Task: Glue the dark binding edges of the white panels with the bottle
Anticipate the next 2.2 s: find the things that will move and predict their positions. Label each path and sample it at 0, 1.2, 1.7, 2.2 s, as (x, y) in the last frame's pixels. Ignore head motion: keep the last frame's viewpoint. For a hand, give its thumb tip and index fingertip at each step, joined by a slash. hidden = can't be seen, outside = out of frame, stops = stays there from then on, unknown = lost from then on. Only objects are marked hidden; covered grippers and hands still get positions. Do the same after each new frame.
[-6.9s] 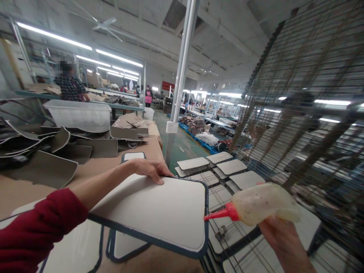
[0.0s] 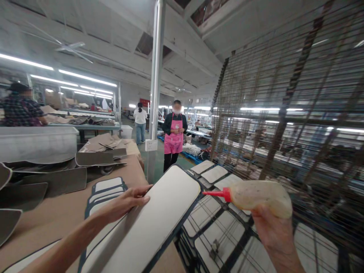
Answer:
white panel with dark binding: (149, 224) (163, 214) (159, 230) (164, 234)
left hand: (152, 199)/(163, 192) (158, 207)/(167, 192) (159, 210)/(168, 197) (165, 209)/(173, 198)

